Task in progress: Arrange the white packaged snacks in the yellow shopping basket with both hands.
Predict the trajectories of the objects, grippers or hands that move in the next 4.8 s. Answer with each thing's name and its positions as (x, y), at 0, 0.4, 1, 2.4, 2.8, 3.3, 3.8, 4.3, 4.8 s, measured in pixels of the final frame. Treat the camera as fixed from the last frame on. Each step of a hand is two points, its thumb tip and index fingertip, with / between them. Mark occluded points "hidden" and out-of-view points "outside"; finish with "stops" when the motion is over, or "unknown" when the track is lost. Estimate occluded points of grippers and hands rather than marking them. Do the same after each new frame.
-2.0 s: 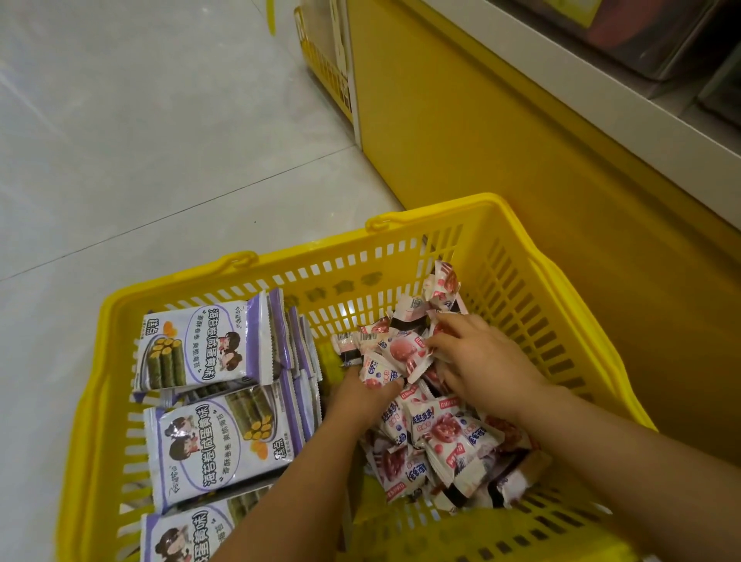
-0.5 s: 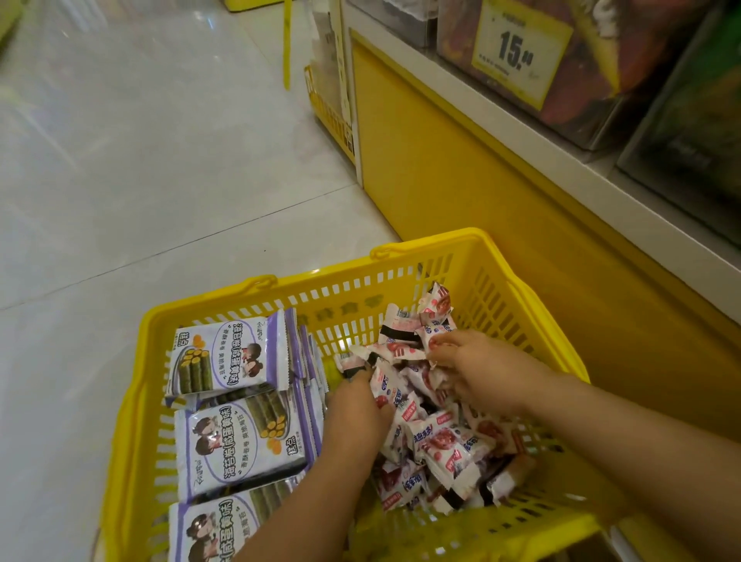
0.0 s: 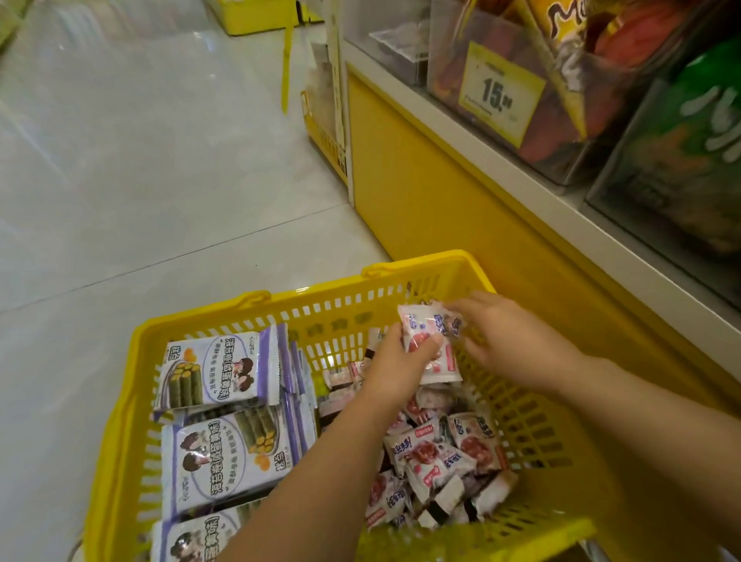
pile of small pink snack packets: (428, 446) (417, 440) (414, 441) (421, 434) (418, 434) stops
left hand: (438, 334)/(430, 322) (367, 402)/(348, 366) (378, 455)/(344, 384) (395, 405)/(408, 392) (379, 504)/(371, 452) (390, 472)/(370, 462) (442, 369)/(439, 344) (384, 378)/(393, 352) (182, 411)/(193, 375)
right hand: (455, 334)/(437, 298) (424, 404)/(407, 355) (441, 411)/(403, 380) (456, 423)/(420, 376) (451, 432)/(420, 381) (454, 437)/(421, 383) (447, 383)/(427, 348) (441, 403)/(422, 360) (242, 370)/(269, 329)

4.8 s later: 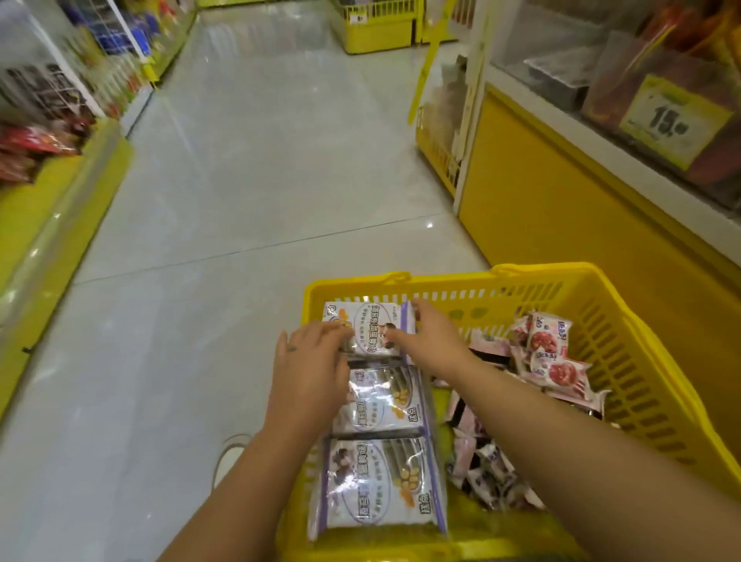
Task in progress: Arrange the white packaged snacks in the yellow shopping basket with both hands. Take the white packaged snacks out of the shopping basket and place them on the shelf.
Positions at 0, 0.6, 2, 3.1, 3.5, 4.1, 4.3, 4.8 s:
white and purple seaweed roll packet: (366, 328) (360, 318) (296, 310) (224, 298) (267, 202) hidden hidden hidden
white and purple seaweed roll packet: (376, 400) (376, 400) (359, 289) (272, 299) (326, 228) hidden hidden hidden
white and purple seaweed roll packet: hidden hidden hidden (380, 335) (418, 184) hidden hidden hidden
left hand: (342, 354)/(350, 328) (336, 338)/(322, 298) (270, 287)/(284, 287) (265, 288)/(241, 284) (312, 171)/(290, 167) unknown
right hand: (384, 333)/(403, 306) (369, 296)/(375, 293) (349, 259)/(349, 267) (374, 336)/(402, 333) (433, 181)/(456, 213) unknown

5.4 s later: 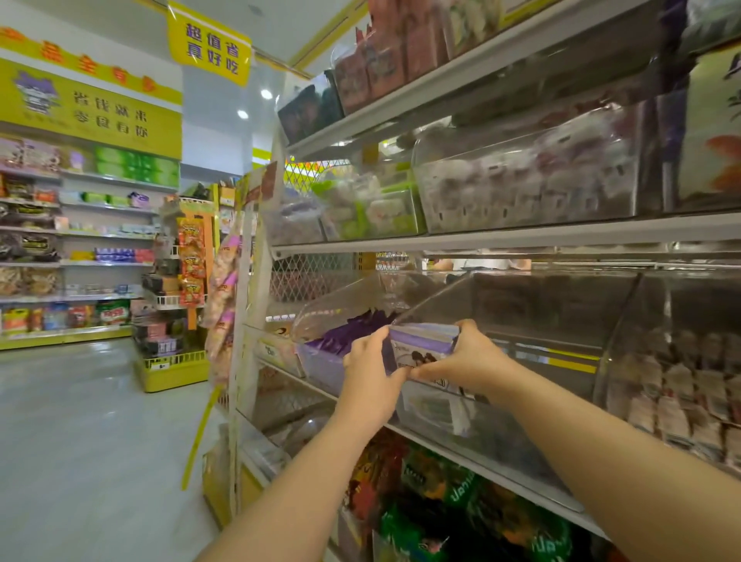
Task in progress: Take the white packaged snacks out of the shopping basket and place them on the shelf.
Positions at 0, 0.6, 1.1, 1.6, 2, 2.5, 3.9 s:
left hand: (405, 361)/(385, 321) (382, 382)/(395, 333) (308, 477)/(314, 423) outside outside outside outside
right hand: (404, 373)/(445, 333) (415, 370)/(441, 329) (324, 456)/(321, 411) outside outside outside outside

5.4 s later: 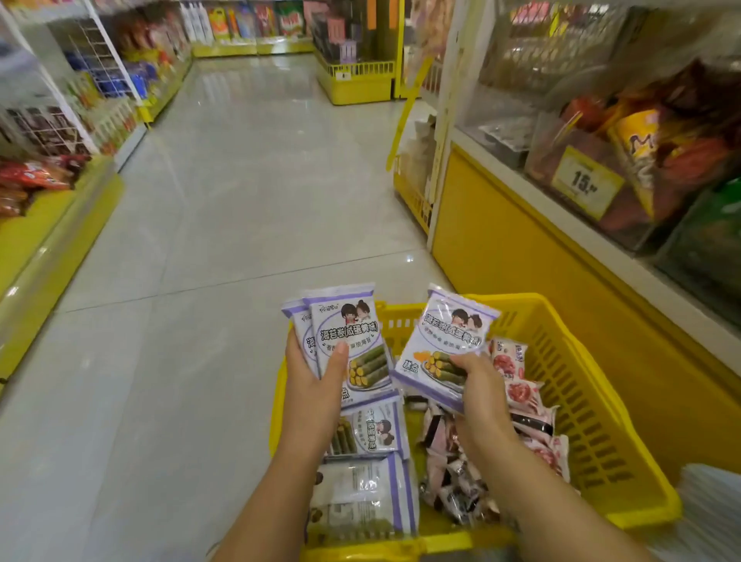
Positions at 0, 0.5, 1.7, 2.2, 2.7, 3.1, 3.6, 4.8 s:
white and purple seaweed roll packet: (303, 336) (460, 234) hidden hidden outside outside hidden hidden
white and purple seaweed roll packet: (350, 345) (478, 270) hidden hidden outside outside hidden hidden
white and purple seaweed roll packet: (446, 345) (553, 279) hidden outside outside outside hidden hidden
left hand: (342, 339)/(310, 311) (537, 250)/(444, 184) unknown
right hand: (445, 358)/(440, 356) (554, 277)/(526, 264) unknown

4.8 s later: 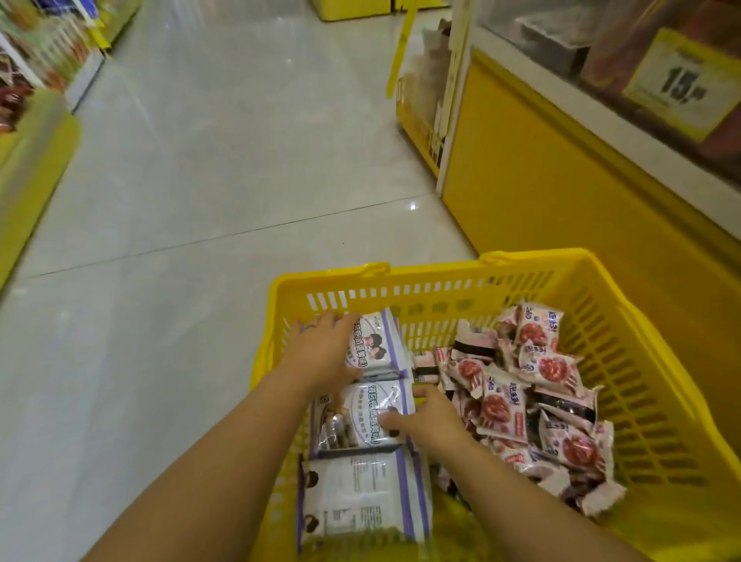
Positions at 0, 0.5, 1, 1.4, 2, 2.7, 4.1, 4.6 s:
white and purple seaweed roll packet: (365, 345) (342, 315) (296, 296) (314, 302) (223, 280) (226, 211) hidden hidden
white and purple seaweed roll packet: (361, 415) (360, 400) (436, 293) (354, 311) (283, 289) (311, 233) hidden hidden
white and purple seaweed roll packet: hidden (384, 343) (384, 343) (371, 346) (353, 350) (472, 264) hidden hidden
left hand: (366, 368)/(355, 304) (362, 326)/(334, 277) (289, 267)/(295, 266) (354, 291)/(345, 270) (285, 282)/(260, 265) (307, 211)/(263, 184) unknown
right hand: (378, 412)/(403, 393) (369, 396)/(379, 384) (443, 259)/(440, 253) (355, 248)/(356, 256) (361, 342)/(390, 302) (488, 262)/(489, 247) unknown

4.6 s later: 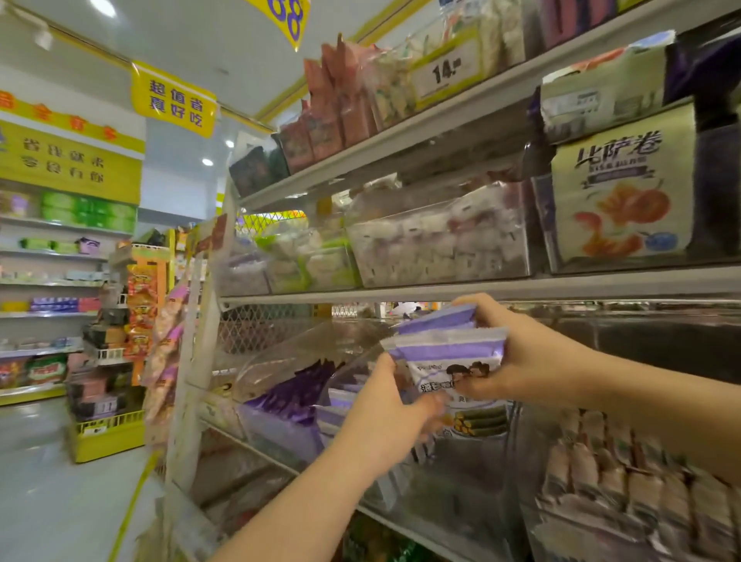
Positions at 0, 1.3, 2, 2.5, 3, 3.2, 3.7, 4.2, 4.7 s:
white and purple seaweed roll packet: (440, 348) (451, 388) (440, 383) (428, 376) (428, 376) hidden hidden hidden hidden
white and purple seaweed roll packet: (449, 369) (446, 391) (434, 387) (421, 384) (421, 384) hidden hidden hidden hidden
white and purple seaweed roll packet: (454, 382) (440, 395) (429, 391) (414, 391) (414, 391) hidden hidden hidden hidden
left hand: (448, 387)/(426, 349) (392, 358)/(404, 343) (390, 362)/(400, 351) (361, 349)/(375, 342) outside outside outside outside outside
right hand: (449, 388)/(438, 318) (438, 386)/(433, 375) (446, 384)/(448, 388) (441, 358)/(438, 352) outside outside outside outside outside

